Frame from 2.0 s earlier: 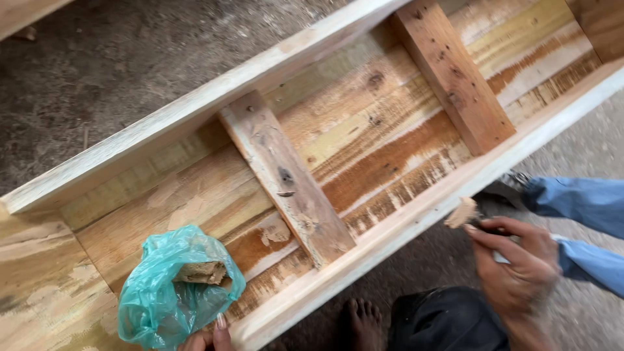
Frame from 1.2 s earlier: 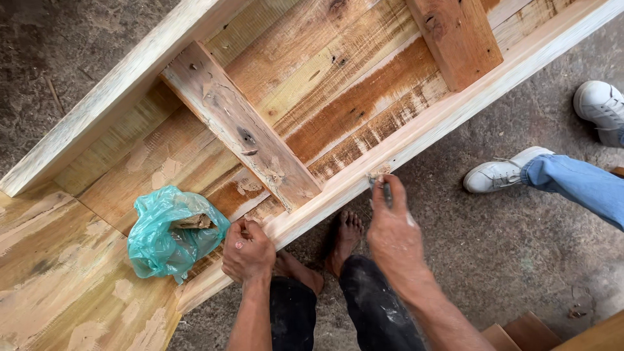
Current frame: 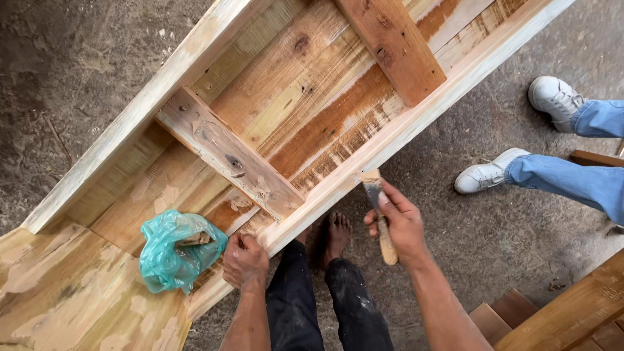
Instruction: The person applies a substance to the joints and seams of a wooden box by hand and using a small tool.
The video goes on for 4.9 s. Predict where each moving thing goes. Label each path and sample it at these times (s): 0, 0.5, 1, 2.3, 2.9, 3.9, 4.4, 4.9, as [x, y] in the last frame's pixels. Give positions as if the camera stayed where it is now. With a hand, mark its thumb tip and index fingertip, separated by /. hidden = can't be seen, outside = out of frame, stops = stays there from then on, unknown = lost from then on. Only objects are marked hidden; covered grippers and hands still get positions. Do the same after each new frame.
teal plastic bag of wood filler: [180, 251] [180, 251] [180, 251] [280, 197] [346, 151] stops
putty knife with wooden handle: [380, 216] [365, 195] [340, 225] [416, 87] outside outside outside outside
left hand: [244, 239]/[246, 241] [245, 235]/[248, 240] [244, 237]/[246, 240] [284, 235]/[281, 224] [215, 3]/[163, 54] [217, 26]/[164, 61] stops
right hand: [376, 200]/[373, 181] [354, 203]/[353, 185] [338, 213]/[335, 193] [413, 91]/[412, 71] outside outside outside outside

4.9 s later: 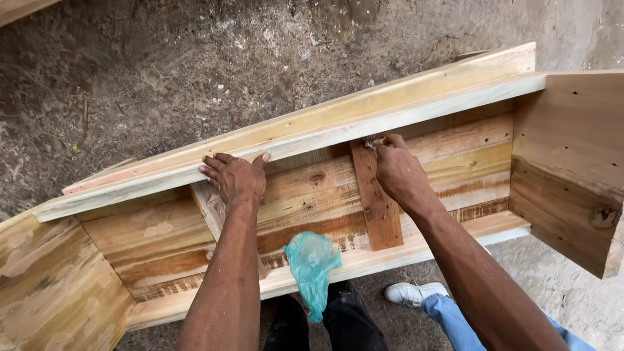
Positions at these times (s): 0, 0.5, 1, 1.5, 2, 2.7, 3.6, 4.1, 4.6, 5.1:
putty knife with wooden handle: [378, 148] [388, 146] [372, 146] [370, 149] [379, 154] [382, 149] [393, 186] [391, 190] [380, 184] [411, 232]
left hand: [263, 156]/[215, 157] [267, 156]/[218, 155] [262, 155]/[215, 155] [263, 156]/[216, 157] [262, 156]/[215, 156] [263, 156]/[215, 155] [262, 157]/[215, 157] [264, 156]/[217, 154] [259, 173]/[217, 149] [262, 187]/[218, 150]
right hand: [379, 159]/[375, 155] [383, 157]/[379, 142] [374, 152]/[371, 150] [365, 157]/[363, 155] [379, 157]/[377, 152] [382, 155]/[381, 149] [383, 186]/[388, 174] [388, 199]/[381, 187] [378, 193]/[376, 188] [403, 237]/[414, 225]

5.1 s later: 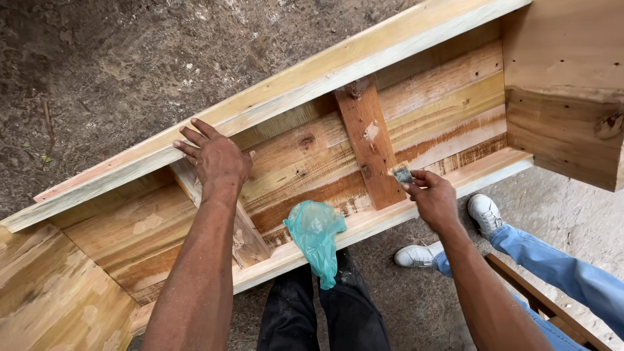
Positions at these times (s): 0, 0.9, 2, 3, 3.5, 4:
putty knife with wooden handle: [411, 180] [406, 175] [370, 188] [368, 172] [390, 207] [378, 209]
left hand: [248, 157]/[193, 123] [244, 160]/[194, 124] [233, 157]/[194, 123] [245, 163]/[199, 125] [240, 171]/[199, 130] [245, 164]/[203, 125]
right hand: [404, 187]/[413, 173] [399, 178]/[407, 171] [370, 198]/[365, 181] [362, 185]/[360, 178] [385, 208]/[394, 200] [382, 201]/[390, 194]

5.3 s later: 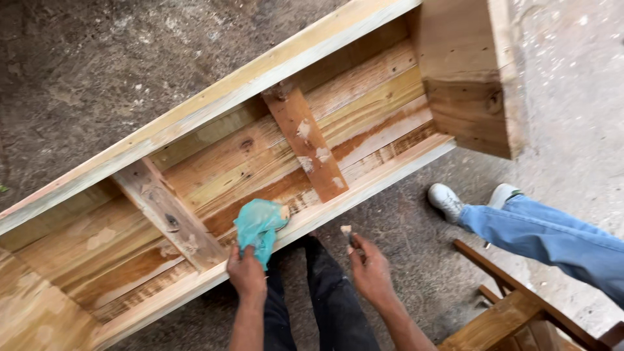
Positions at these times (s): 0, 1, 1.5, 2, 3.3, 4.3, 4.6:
teal plastic bag of wood filler: [259, 226] [237, 215] [239, 221] [229, 242] [244, 230] [252, 210] [253, 209]
putty knife with wooden handle: [356, 246] [273, 227] [281, 202] [255, 239] [270, 215] [271, 235] [281, 209]
left hand: [249, 246]/[250, 239] [234, 230]/[235, 221] [235, 241]/[225, 233] [220, 259]/[216, 249] [210, 244]/[216, 234] [253, 233]/[250, 221] [250, 233]/[248, 220]
right hand: [351, 249]/[354, 235] [274, 233]/[270, 225] [265, 222]/[278, 201] [241, 247]/[244, 247] [245, 202]/[259, 213] [280, 243]/[268, 232] [277, 221]/[270, 217]

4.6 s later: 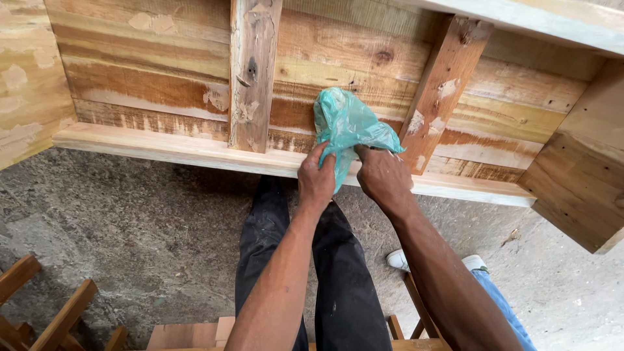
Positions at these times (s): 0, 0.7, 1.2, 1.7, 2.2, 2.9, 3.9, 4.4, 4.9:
teal plastic bag of wood filler: [351, 132] [351, 133] [351, 133] [351, 133] [351, 133] [351, 133] [344, 125] [225, 116] [132, 4]
putty knife with wooden handle: [375, 153] [381, 191] [289, 185] [229, 96] [217, 82] [226, 116] [417, 143] [321, 24] outside
left hand: [333, 152]/[331, 138] [275, 140]/[261, 116] [214, 90]/[220, 95] [152, 236]/[134, 214] [165, 241]/[143, 213] [168, 217]/[160, 201] [334, 150]/[327, 143] [218, 149]/[232, 142] [144, 98]/[141, 85]
right hand: [365, 161]/[352, 152] [377, 188]/[369, 172] [278, 181]/[284, 162] [216, 112]/[235, 94] [201, 75]/[228, 78] [217, 109]/[229, 93] [414, 138]/[434, 104] [320, 33]/[315, 19] [280, 5]/[281, 23]

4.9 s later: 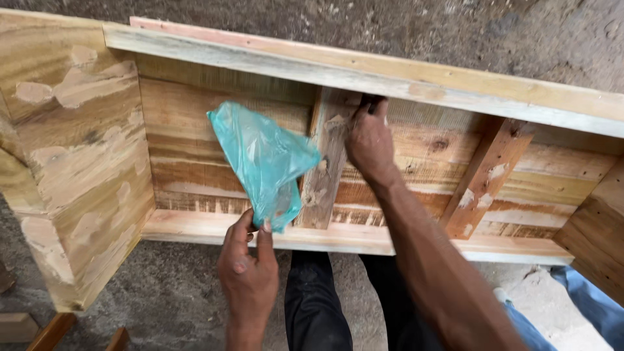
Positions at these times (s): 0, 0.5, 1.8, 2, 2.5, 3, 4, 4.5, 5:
teal plastic bag of wood filler: [263, 161] [257, 141] [257, 141] [257, 141] [257, 141] [257, 141] [257, 141] [239, 158] [223, 158]
putty knife with wooden handle: [366, 105] [373, 107] [406, 111] [410, 125] [375, 112] [378, 108] [366, 111] [301, 200] [286, 158]
left hand: [263, 230]/[253, 212] [320, 316]/[302, 298] [338, 110]/[314, 50] [335, 111]/[314, 51] [326, 114]/[313, 56] [324, 109]/[314, 55] [314, 122]/[285, 74] [230, 189]/[224, 181] [221, 172]/[204, 156]
right hand: [357, 121]/[354, 131] [368, 135]/[368, 110] [400, 128]/[397, 119] [408, 136]/[398, 123] [371, 128]/[364, 123] [374, 127]/[367, 129] [360, 134]/[357, 126] [296, 206]/[291, 191] [285, 167]/[285, 161]

